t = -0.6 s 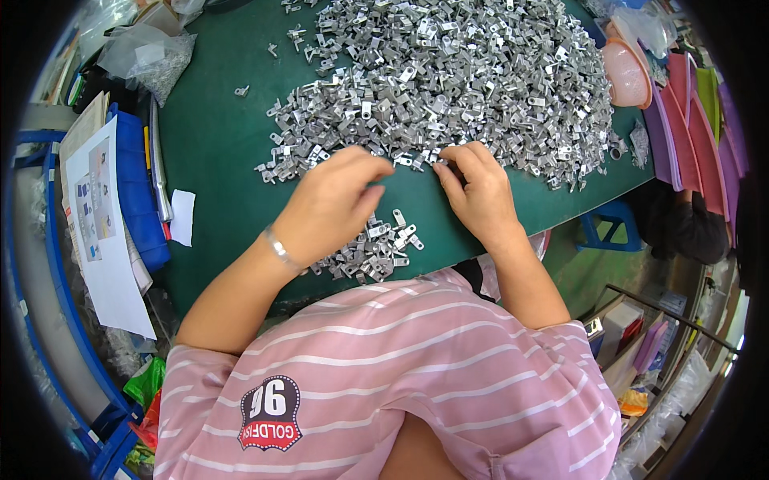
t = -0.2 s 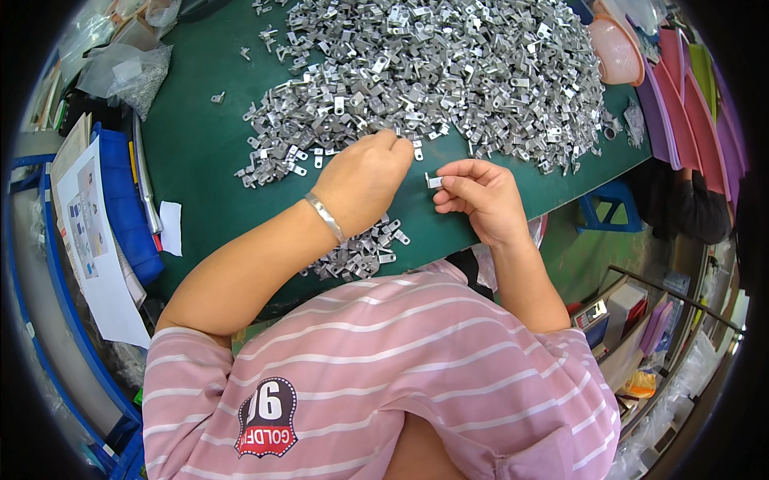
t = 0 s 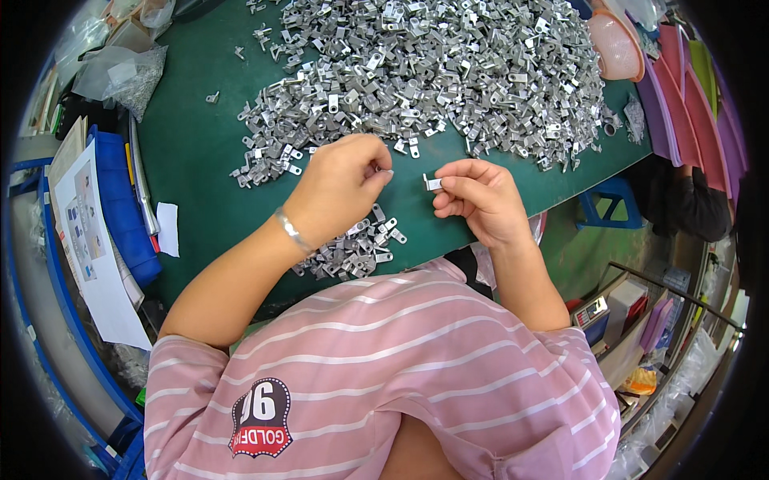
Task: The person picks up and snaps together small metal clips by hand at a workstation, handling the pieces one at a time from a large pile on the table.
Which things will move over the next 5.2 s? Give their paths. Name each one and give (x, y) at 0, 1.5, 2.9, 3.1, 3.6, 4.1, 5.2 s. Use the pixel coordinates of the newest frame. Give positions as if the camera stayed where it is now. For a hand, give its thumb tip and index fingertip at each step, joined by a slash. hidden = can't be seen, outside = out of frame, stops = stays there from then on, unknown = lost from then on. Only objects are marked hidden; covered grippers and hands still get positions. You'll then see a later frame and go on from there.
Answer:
small metal clip: hidden hidden (399, 165) (391, 192) (375, 184) (380, 206) hidden
left hand: (382, 173)/(382, 162) (349, 197)/(355, 183) (330, 179)/(344, 178) (333, 180)/(344, 181) (329, 181)/(339, 179) (329, 186)/(338, 181) (342, 217)/(346, 208)
right hand: (446, 177)/(437, 172) (422, 159)/(428, 153) (404, 169)/(397, 159) (395, 182)/(376, 177) (388, 185)/(365, 177) (393, 205)/(380, 193) (404, 173)/(402, 154)

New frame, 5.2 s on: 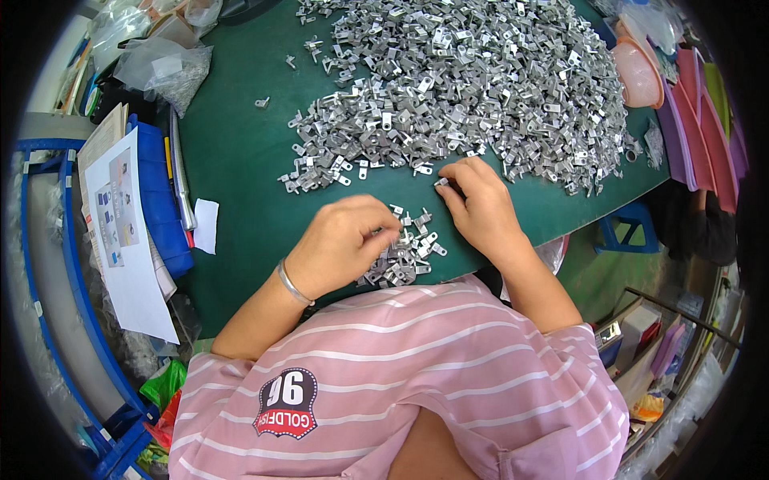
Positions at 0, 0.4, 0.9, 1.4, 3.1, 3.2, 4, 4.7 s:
small metal clip: (441, 182) (425, 217) hidden hidden hidden hidden hidden hidden
small metal clip: hidden hidden hidden hidden (426, 140) (426, 142) (412, 224) hidden
small metal clip: hidden hidden hidden hidden hidden hidden (353, 129) (360, 168)
left hand: (386, 229)/(391, 221) (361, 182)/(365, 161) (366, 187)/(365, 169) (367, 194)/(367, 182) (367, 193)/(373, 182) (362, 185)/(369, 170) (346, 138)/(353, 122) (351, 179)/(349, 168)
right hand: (444, 191)/(443, 173) (432, 217)/(421, 202) (425, 237)/(412, 230) (430, 185)/(435, 181) (437, 146)/(435, 138) (438, 146)/(436, 138) (426, 228)/(421, 219) (425, 141)/(422, 136)

